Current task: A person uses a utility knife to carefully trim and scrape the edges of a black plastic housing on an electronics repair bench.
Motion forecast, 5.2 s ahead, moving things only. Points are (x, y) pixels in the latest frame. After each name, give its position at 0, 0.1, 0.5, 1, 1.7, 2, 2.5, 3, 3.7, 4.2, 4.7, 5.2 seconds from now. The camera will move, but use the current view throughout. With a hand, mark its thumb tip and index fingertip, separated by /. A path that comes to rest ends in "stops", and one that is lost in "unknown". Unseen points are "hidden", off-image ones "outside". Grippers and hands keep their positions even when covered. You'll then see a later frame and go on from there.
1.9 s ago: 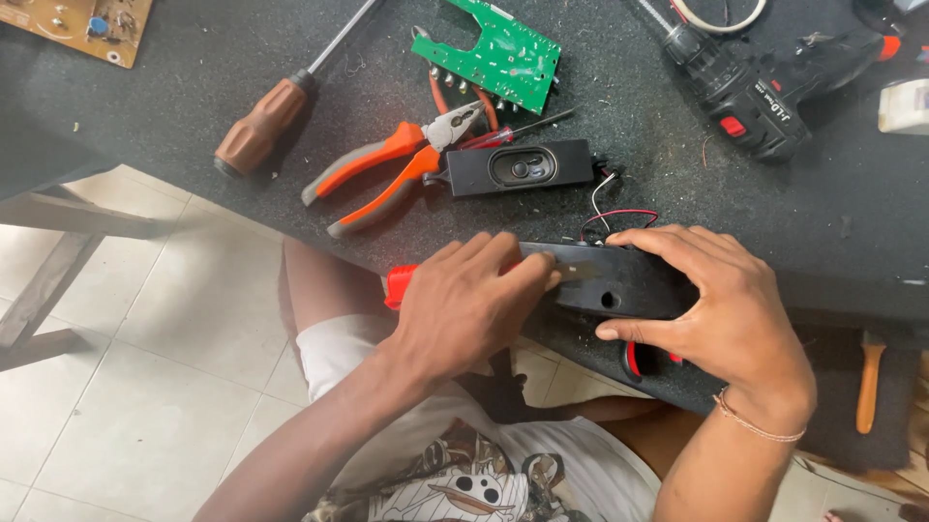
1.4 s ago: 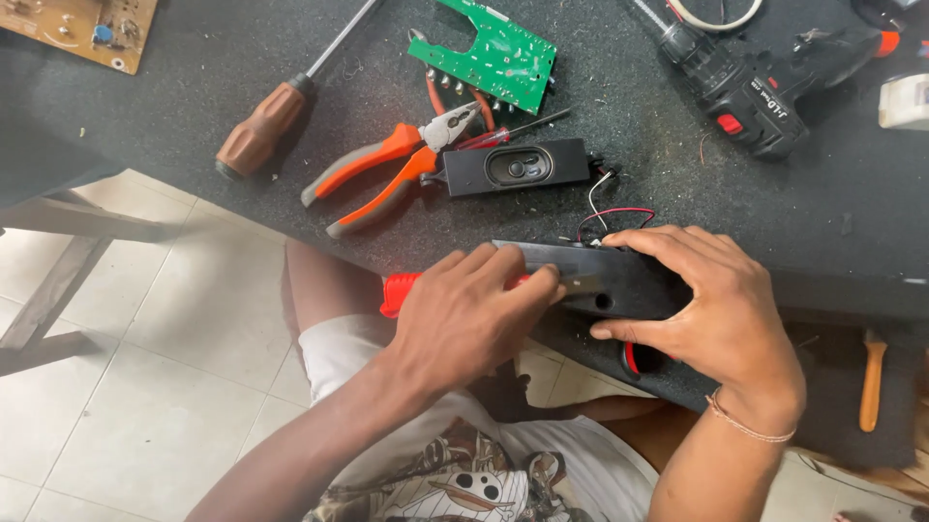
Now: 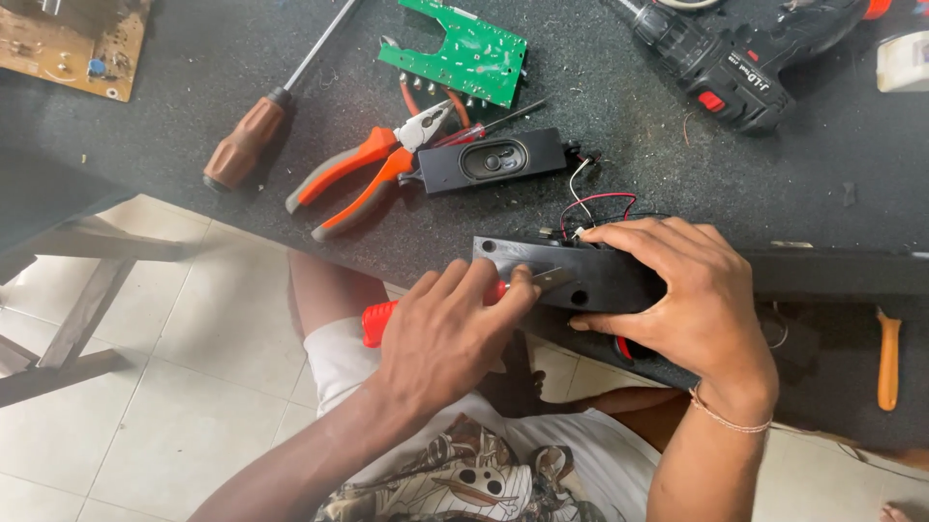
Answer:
red utility knife: (472, 302) (471, 302) (468, 304) (477, 318) (472, 317) (475, 312) (482, 307) (483, 296) (478, 293) (474, 296) (478, 300) (486, 272)
long black plastic housing: (697, 277) (698, 276) (694, 276) (697, 276) (697, 277) (700, 278) (701, 277) (701, 278) (701, 276) (705, 279) (706, 277) (717, 277)
left hand: (497, 295)/(519, 277) (496, 297)/(518, 285) (522, 294)/(513, 279) (538, 314)/(522, 295) (534, 303)/(517, 287) (536, 301)/(520, 283) (546, 300)/(532, 279) (548, 299)/(532, 280) (549, 292)/(533, 279) (547, 295)/(520, 294) (543, 297)/(515, 298) (557, 264)/(522, 269)

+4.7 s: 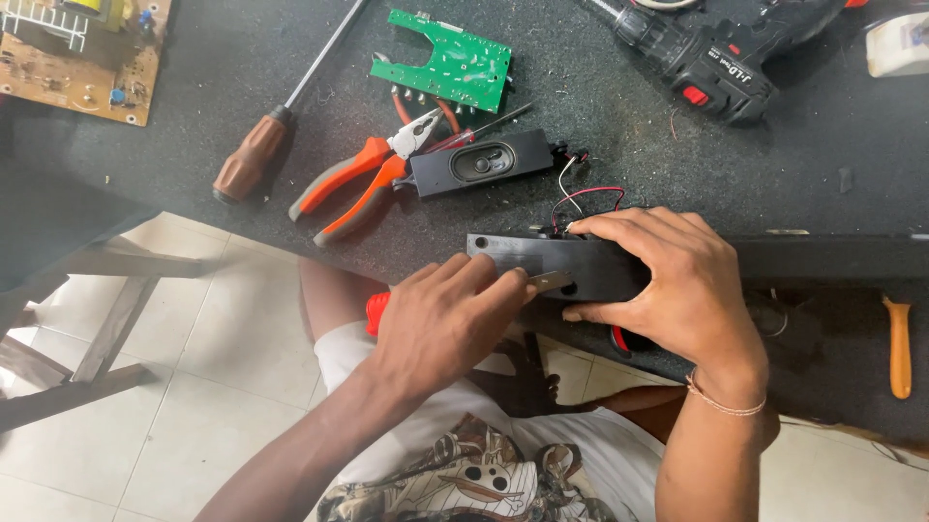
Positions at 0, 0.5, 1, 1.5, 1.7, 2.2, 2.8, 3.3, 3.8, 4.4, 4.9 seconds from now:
red utility knife: (469, 296) (476, 268) (479, 272) (489, 270) (491, 271) (500, 280) (504, 281) (510, 287) (524, 297) (519, 282) (512, 289)
long black plastic housing: (690, 265) (700, 265) (701, 263) (713, 270) (715, 270) (716, 270) (721, 270) (730, 270) stops
left hand: (531, 290)/(504, 293) (543, 258)/(510, 264) (542, 264)/(512, 269) (527, 265)/(532, 269) (526, 273)/(538, 268) (532, 284)/(558, 268) (543, 279)/(564, 256) (546, 275)/(567, 255) (561, 292)/(586, 269) (565, 275)/(580, 253) (574, 268)/(558, 267)
right hand: (562, 308)/(574, 231) (574, 316)/(583, 226) (572, 312)/(585, 226) (571, 314)/(592, 227) (572, 311)/(591, 228) (577, 310)/(594, 226) (576, 311)/(600, 222) (576, 310)/(601, 219) (586, 304)/(601, 223) (579, 312)/(606, 217) (610, 310)/(632, 216)

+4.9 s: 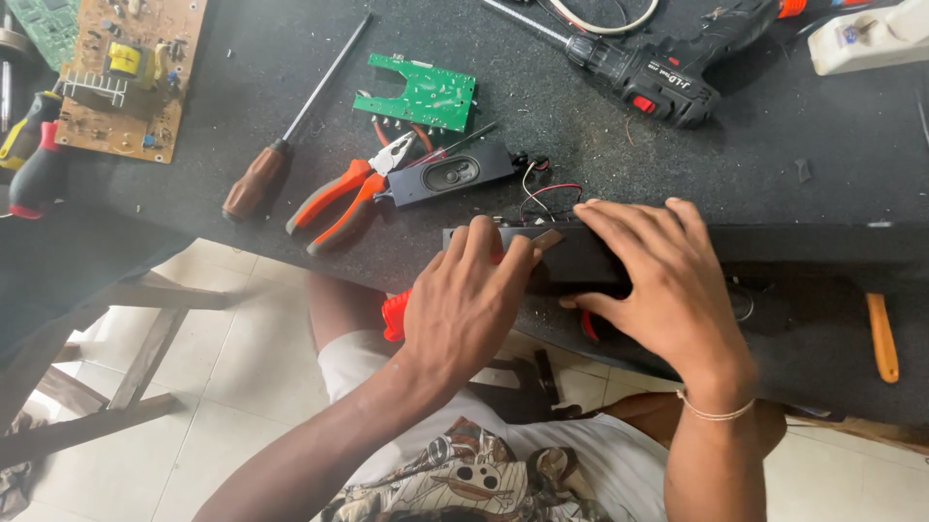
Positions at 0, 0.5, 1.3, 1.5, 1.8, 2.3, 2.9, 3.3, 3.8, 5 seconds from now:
red utility knife: (473, 278) (464, 278) (462, 296) (461, 292) (469, 300) (474, 306) (461, 295) (493, 319) (479, 300) (505, 309)
long black plastic housing: (676, 251) (673, 237) (672, 235) (675, 236) (678, 235) (678, 234) stops
left hand: (528, 257)/(513, 256) (522, 253)/(499, 257) (513, 265)/(487, 274) (513, 260)/(485, 272) (518, 267)/(497, 274) (524, 276)/(505, 286) (517, 261)/(483, 273) (547, 284)/(523, 292) (524, 255)/(496, 274) (556, 266)/(529, 280)
right hand: (570, 298)/(577, 208) (544, 268)/(573, 188) (536, 265)/(569, 185) (535, 264)/(570, 185) (536, 265)/(571, 185) (537, 266)/(570, 184) (544, 270)/(574, 179) (585, 269)/(624, 187) stops

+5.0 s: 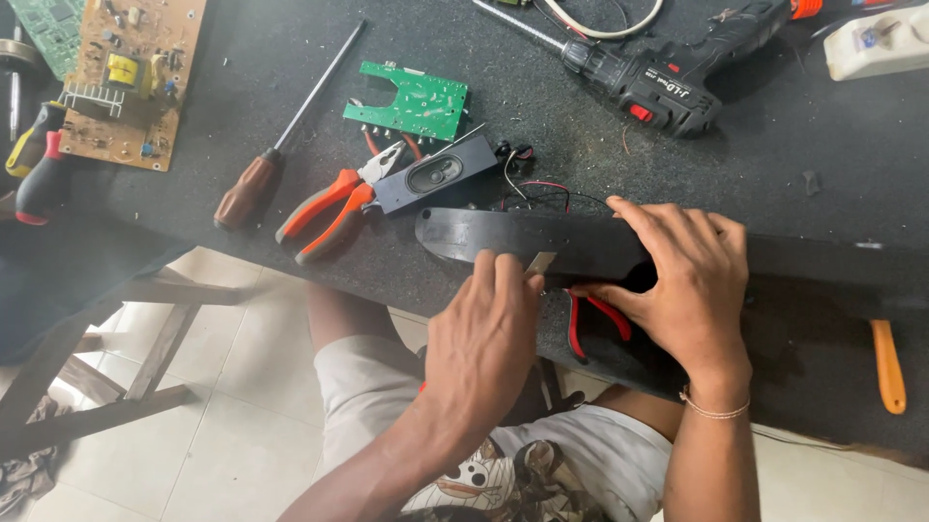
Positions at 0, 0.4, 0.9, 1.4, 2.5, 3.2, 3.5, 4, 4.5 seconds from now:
red utility knife: (488, 326) (490, 330) (485, 326) (493, 326) (490, 336) (509, 325) (479, 314) (521, 327) (526, 336)
left hand: (541, 283)/(513, 297) (540, 288)/(511, 303) (531, 283)/(502, 299) (542, 285)/(512, 298) (537, 300)/(504, 313) (554, 280)/(531, 298) (517, 269)/(494, 288) (559, 281)/(542, 303) (579, 289)/(551, 307)

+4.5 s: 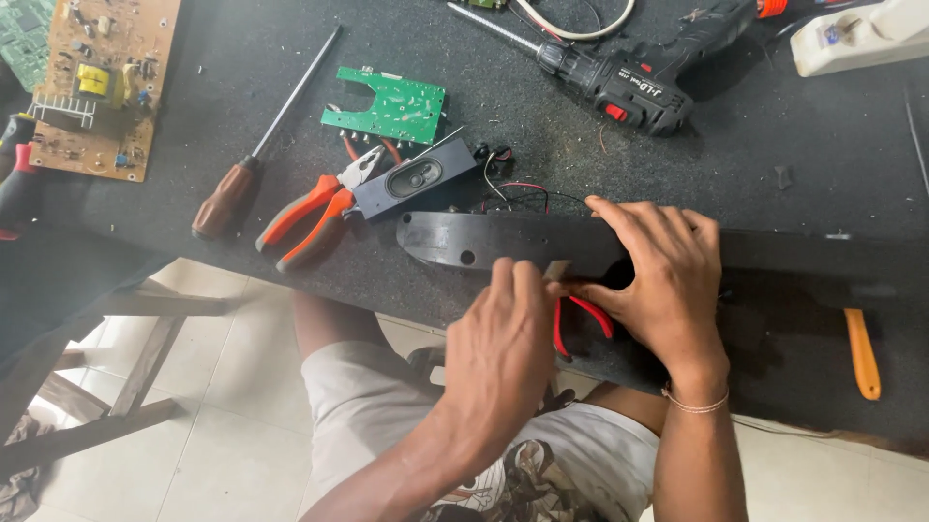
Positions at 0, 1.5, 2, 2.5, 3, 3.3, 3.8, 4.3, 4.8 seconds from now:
red utility knife: (508, 335) (517, 323) (502, 322) (512, 328) (523, 327) (530, 326) (509, 326) (544, 336) (431, 383)
left hand: (559, 287)/(532, 305) (557, 275)/(539, 297) (549, 277)/(525, 296) (555, 285)/(535, 302) (569, 283)/(543, 302) (573, 280)/(553, 301) (556, 282)/(527, 301) (597, 302)/(570, 310) (461, 345)/(449, 362)
right hand: (552, 288)/(590, 203) (556, 282)/(593, 202) (555, 282)/(595, 200) (551, 285)/(594, 200) (562, 285)/(593, 200) (560, 275)/(590, 201) (558, 282)/(594, 199) (568, 275)/(595, 198) (548, 285)/(583, 221)

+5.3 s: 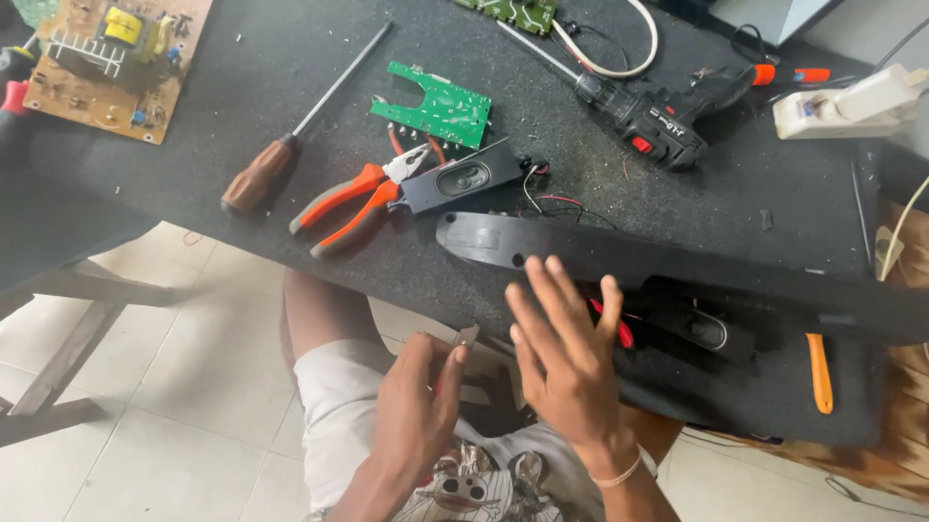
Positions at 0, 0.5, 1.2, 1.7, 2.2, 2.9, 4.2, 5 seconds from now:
red utility knife: (436, 390) (495, 399) (683, 421) (651, 341) (624, 365) (518, 346) (404, 282) (422, 304)
long black plastic housing: (669, 271) (669, 271) (669, 271) (669, 271) (669, 271) (669, 271) (618, 254) (622, 255)
left hand: (459, 353)/(447, 372) (488, 340)/(491, 360) (524, 331)/(527, 336) (470, 317)/(420, 263) (505, 354)/(504, 326) (516, 386)/(488, 315) (447, 285)/(428, 268) (465, 303)/(445, 277)
right hand: (517, 327)/(509, 290) (496, 433)/(500, 372) (631, 398)/(648, 431) (628, 334)/(651, 292) (622, 355)/(614, 310) (510, 363)/(496, 340) (478, 274)/(523, 209) (485, 277)/(527, 210)

